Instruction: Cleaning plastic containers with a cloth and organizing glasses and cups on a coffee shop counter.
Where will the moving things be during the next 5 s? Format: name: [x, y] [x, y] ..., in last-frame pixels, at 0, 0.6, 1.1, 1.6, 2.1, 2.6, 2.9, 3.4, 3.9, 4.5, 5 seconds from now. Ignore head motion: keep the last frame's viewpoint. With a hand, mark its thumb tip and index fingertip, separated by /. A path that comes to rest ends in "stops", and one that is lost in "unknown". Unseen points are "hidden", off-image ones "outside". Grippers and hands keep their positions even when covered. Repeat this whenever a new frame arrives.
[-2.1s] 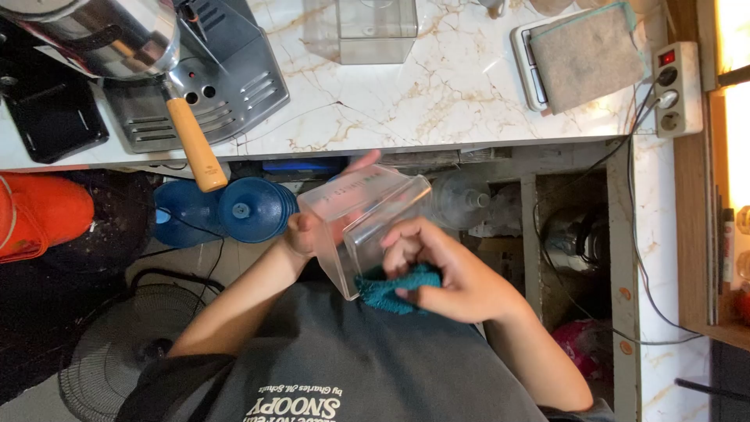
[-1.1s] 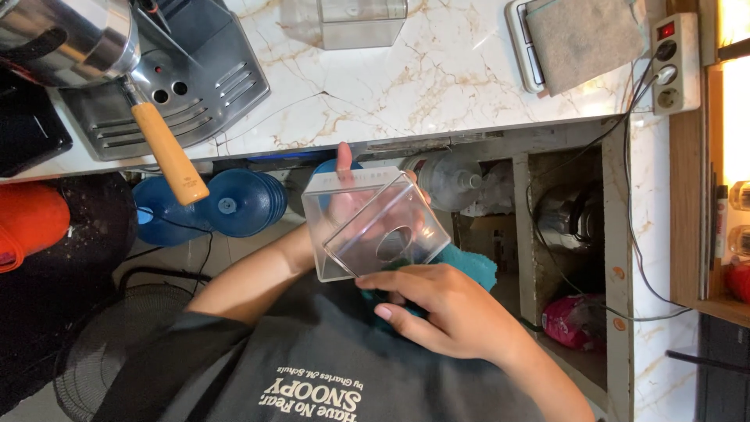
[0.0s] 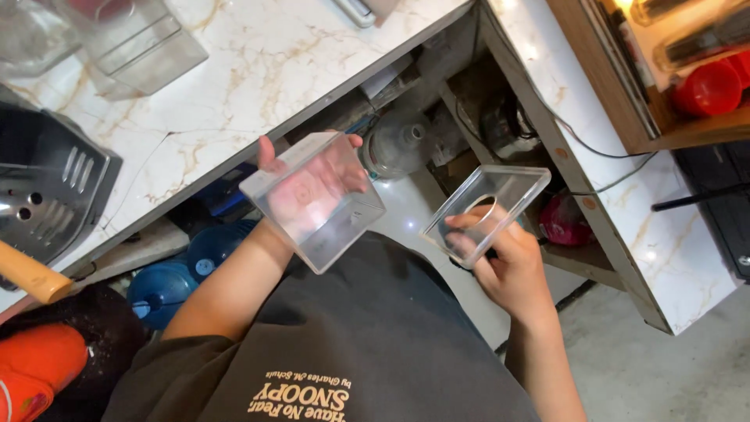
clear plastic box: [314, 199] [413, 252] [446, 284] [452, 299] [454, 297] [444, 246] [447, 194] [417, 112] [493, 57] outside outside
clear lid with round hole: [486, 215] [481, 261] [505, 294] [510, 308] [509, 301] [487, 239] [489, 190] [463, 125] [520, 54] outside hidden
teal cleaning cloth: [483, 249] [483, 313] [526, 335] [536, 346] [529, 341] [516, 273] [509, 217] [482, 158] [543, 122] outside outside
left hand: [253, 135]/[342, 139] [392, 179]/[436, 192] [424, 222]/[458, 225] [425, 242]/[463, 244] [431, 241]/[467, 241] [408, 190]/[429, 180] [422, 155]/[438, 136] [381, 65]/[424, 63] outside/[493, 16] [416, 71]/[433, 80] [406, 86]/[419, 95]
right hand: [453, 240]/[454, 225] [476, 296]/[473, 284] [509, 315]/[497, 311] [517, 328]/[504, 325] [514, 323]/[512, 322] [501, 298]/[501, 205] [477, 239]/[490, 141] [453, 182]/[502, 85] [491, 123]/[586, 35] outside outside

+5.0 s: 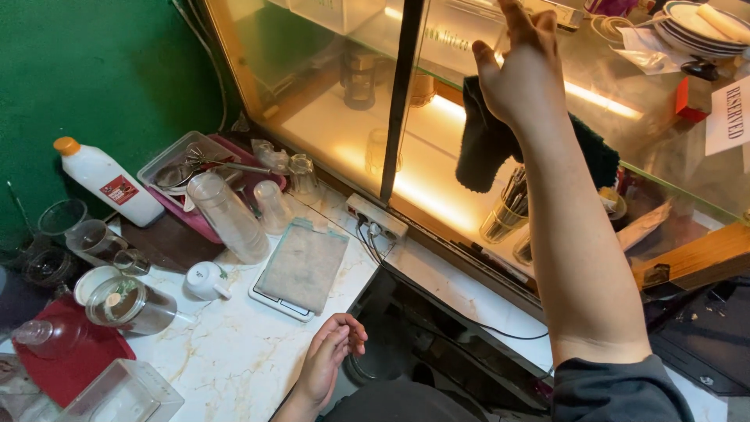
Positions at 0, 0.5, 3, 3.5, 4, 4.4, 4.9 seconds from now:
clear plastic box: [469, 33] [459, 9] hidden hidden hidden hidden hidden
teal cleaning cloth: [498, 138] [438, 125] [445, 396] outside outside outside outside
left hand: [342, 326]/[356, 325] [305, 360]/[319, 357] unknown
right hand: [482, 49]/outside [446, 49]/outside [368, 412]/[363, 394] outside/[404, 404] outside outside outside

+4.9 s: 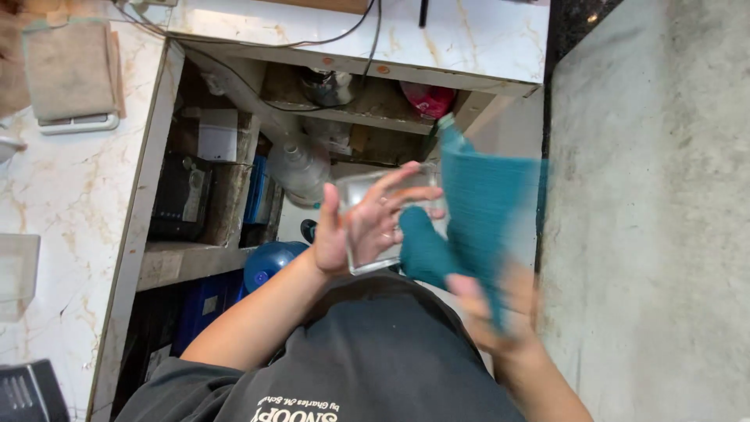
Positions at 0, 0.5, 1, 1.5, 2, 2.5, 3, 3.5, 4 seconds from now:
teal cleaning cloth: [475, 223] [332, 238] [349, 214] [356, 193] [343, 205] [354, 194] [355, 205] [330, 234] [330, 242]
clear lid with round hole: [384, 219] [321, 204] [316, 236] [333, 237] [313, 230] [327, 233] [319, 224] [299, 215] [315, 211]
left hand: [321, 186]/[405, 168] [251, 198]/[340, 161] [250, 233]/[331, 182] [283, 240]/[343, 180] [239, 236]/[324, 177] [248, 234]/[334, 178] [230, 238]/[319, 159] [222, 236]/[311, 154] [233, 201]/[339, 164]
right hand: [448, 278]/[467, 224] [337, 327]/[317, 258] [326, 280]/[332, 192] [338, 278]/[343, 191] [339, 286]/[339, 205] [341, 273]/[348, 188] [358, 292]/[357, 216] [332, 335]/[316, 263] [330, 335]/[310, 265]

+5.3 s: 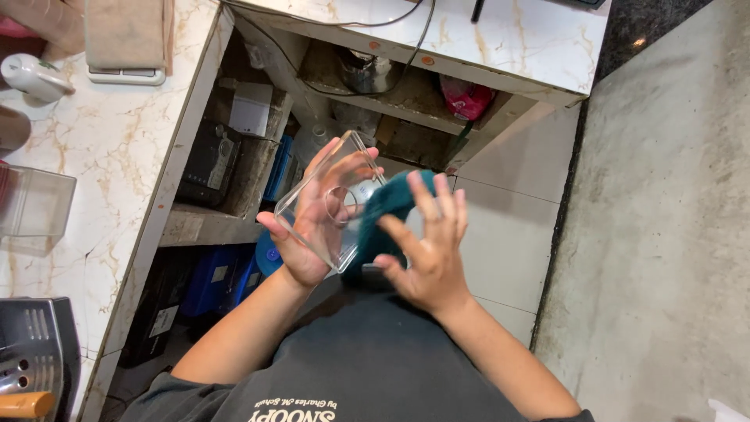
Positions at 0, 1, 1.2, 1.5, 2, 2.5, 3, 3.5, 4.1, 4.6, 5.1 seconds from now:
teal cleaning cloth: [387, 223] [386, 230] [421, 223] [421, 216] [352, 238] [316, 215] [313, 169] [222, 125] [275, 129] [213, 90] [225, 73]
clear lid with round hole: [334, 204] [328, 193] [341, 181] [383, 211] [367, 192] hidden hidden hidden [258, 129] [208, 87] [231, 79]
left hand: [251, 220]/[339, 137] [302, 190]/[326, 143] [312, 176]/[325, 150] [358, 196]/[349, 162] [321, 215]/[369, 150] [337, 171]/[373, 149] [284, 164]/[329, 147] [281, 141]/[277, 94] [261, 164]/[218, 51] [223, 158]/[208, 32] [231, 150]/[219, 25]
right hand: [369, 264]/[377, 224] [405, 237]/[398, 209] [448, 223]/[442, 197] [410, 241]/[418, 223] [352, 310]/[347, 262] [318, 317]/[310, 230] [247, 259]/[226, 200] [234, 138]/[264, 64] [293, 120]/[277, 102] [236, 120]/[240, 45] [234, 104]/[253, 32]

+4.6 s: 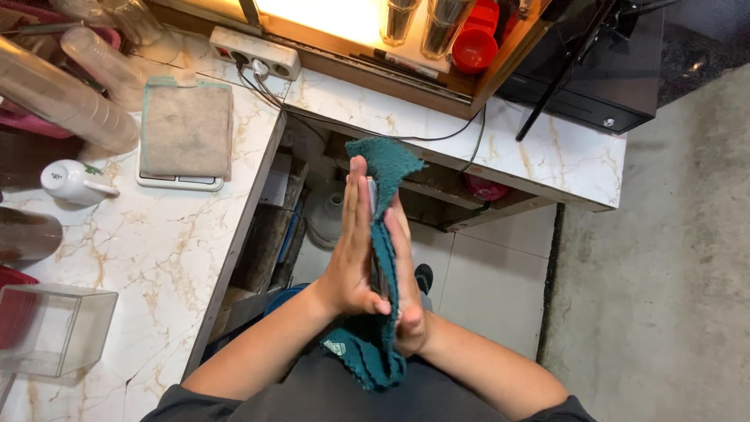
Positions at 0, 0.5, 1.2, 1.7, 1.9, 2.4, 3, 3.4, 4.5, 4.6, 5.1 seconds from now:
teal cleaning cloth: [384, 252] [397, 236] [357, 226] [342, 217] [364, 197] [372, 176] [349, 267] [348, 285] [346, 300] [345, 296] [309, 263]
clear lid with round hole: [375, 246] [413, 239] [316, 200] [274, 238] [327, 257] [327, 288] [287, 257] [201, 314] [288, 293] [289, 291] [205, 258]
clear plastic box: [54, 331] [54, 331] [54, 331] [54, 331] [54, 331] [54, 331] [54, 331] [54, 331] [63, 303] [65, 300] [105, 308]
left hand: [390, 319]/[370, 189] [405, 315]/[387, 186] [355, 287]/[339, 171] [294, 302]/[317, 169] [309, 310]/[352, 186] [285, 292]/[355, 214] [232, 225]/[306, 180] [213, 255]/[283, 218] [120, 309]/outside [123, 310]/outside [162, 320]/outside
right hand: [434, 299]/[396, 198] [436, 286]/[406, 184] [398, 338]/[351, 230] [345, 327]/[336, 220] [367, 273]/[364, 163] [342, 282]/[344, 183] [345, 260]/[353, 209] [326, 313]/[322, 215] [350, 303]/[336, 218] [350, 303]/[337, 220] [271, 267]/[269, 210]

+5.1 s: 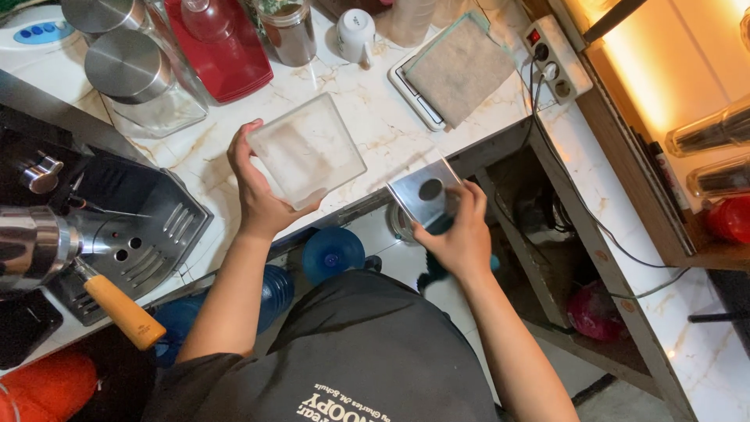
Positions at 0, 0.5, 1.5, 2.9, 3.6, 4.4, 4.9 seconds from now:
teal cleaning cloth: [443, 252] [422, 208] outside outside outside [585, 369] [552, 338]
clear lid with round hole: [429, 191] [385, 128] [452, 180] hidden hidden hidden hidden
clear plastic box: [305, 152] [299, 195] [515, 312] outside [641, 341] [629, 365] [594, 335]
left hand: [324, 193]/[249, 129] [317, 241]/[247, 171] [493, 299]/[534, 261] [714, 419]/[679, 377] [623, 354]/[617, 338] [627, 355]/[626, 318] [580, 319]/[603, 301]
right hand: [414, 228]/[453, 189] [366, 169]/[408, 133] outside outside outside [556, 375]/[561, 356] [513, 335]/[531, 317]

